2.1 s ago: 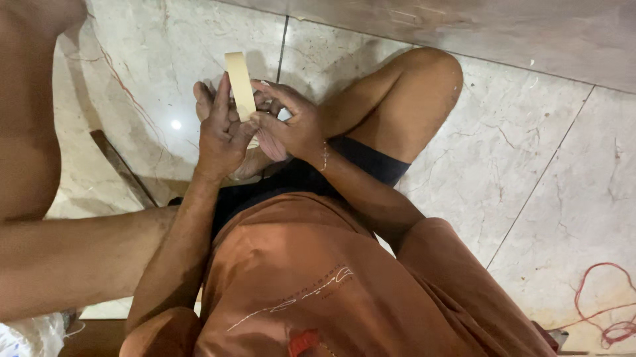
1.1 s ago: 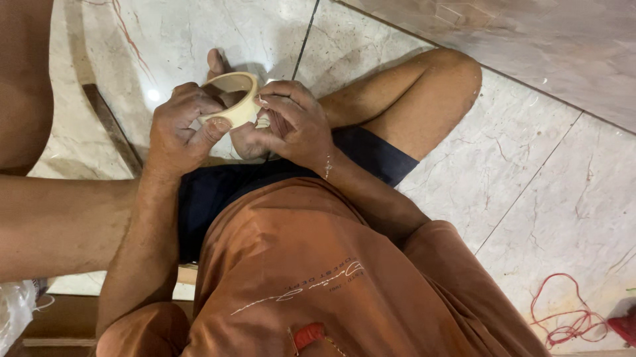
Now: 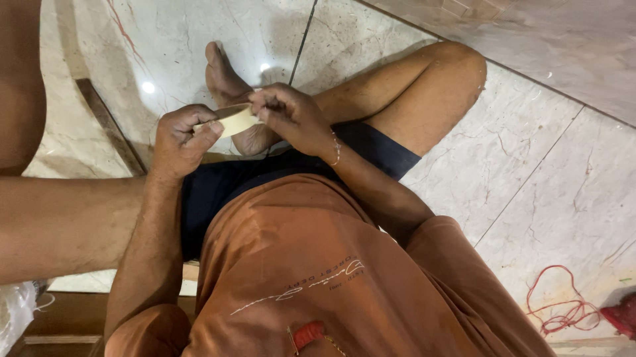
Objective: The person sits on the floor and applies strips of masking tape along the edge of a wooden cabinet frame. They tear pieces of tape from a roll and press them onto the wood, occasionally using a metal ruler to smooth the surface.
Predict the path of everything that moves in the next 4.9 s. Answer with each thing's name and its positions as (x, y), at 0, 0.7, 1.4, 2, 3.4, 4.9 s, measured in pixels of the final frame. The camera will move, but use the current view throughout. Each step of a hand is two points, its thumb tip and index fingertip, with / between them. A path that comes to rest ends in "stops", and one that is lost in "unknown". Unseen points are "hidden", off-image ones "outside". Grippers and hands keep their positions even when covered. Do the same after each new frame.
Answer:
roll of cream masking tape: (229, 120) (226, 144) (227, 142) (218, 129) (234, 109) (286, 26)
left hand: (221, 124)/(219, 127) (231, 144)/(225, 141) (232, 142)/(224, 139) (224, 133)/(219, 131) (248, 124)/(235, 87) outside
right hand: (264, 113)/(255, 103) (249, 145)/(246, 138) (252, 144)/(249, 139) (256, 137)/(246, 119) (257, 110)/(257, 107) outside

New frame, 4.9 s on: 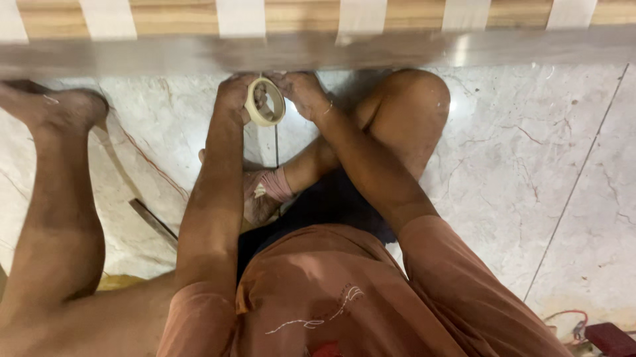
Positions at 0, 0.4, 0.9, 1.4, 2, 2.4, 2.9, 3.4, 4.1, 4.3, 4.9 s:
roll of cream masking tape: (265, 102) (264, 114) (261, 120) (256, 134) (245, 143) (249, 159) (253, 156) (246, 133) (236, 130) (236, 118) (237, 120)
left hand: (257, 70)/(264, 71) (254, 77)/(258, 80) (247, 86)/(254, 92) (239, 86)/(248, 83) (233, 112)/(234, 110) (231, 136)/(238, 137) (237, 135)/(241, 135) (232, 113)/(234, 111) (237, 114)/(242, 102) (226, 103)/(239, 93) (195, 78)/(208, 84)
right hand: (273, 69)/(261, 59) (272, 70)/(261, 56) (281, 66)/(267, 55) (297, 67)/(267, 67) (283, 67)/(265, 60) (257, 74)/(250, 67) (271, 69)/(257, 63) (240, 111)/(237, 107) (232, 69)/(227, 73) (233, 56)/(223, 59) (259, 52)/(240, 42)

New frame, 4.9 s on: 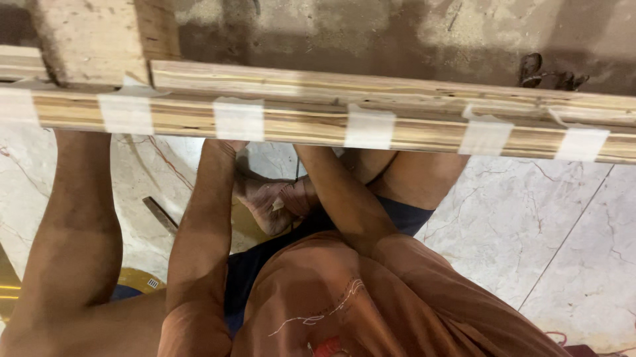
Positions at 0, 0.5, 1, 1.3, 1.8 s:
left hand: (224, 85)/(236, 93) (252, 89)/(265, 90) (238, 80)/(237, 76) (252, 97)/(248, 94) (254, 125)/(251, 125)
right hand: (295, 70)/(277, 57) (309, 87)/(289, 68) (305, 85)/(277, 76) (306, 87)/(275, 78) (305, 85)/(267, 73)

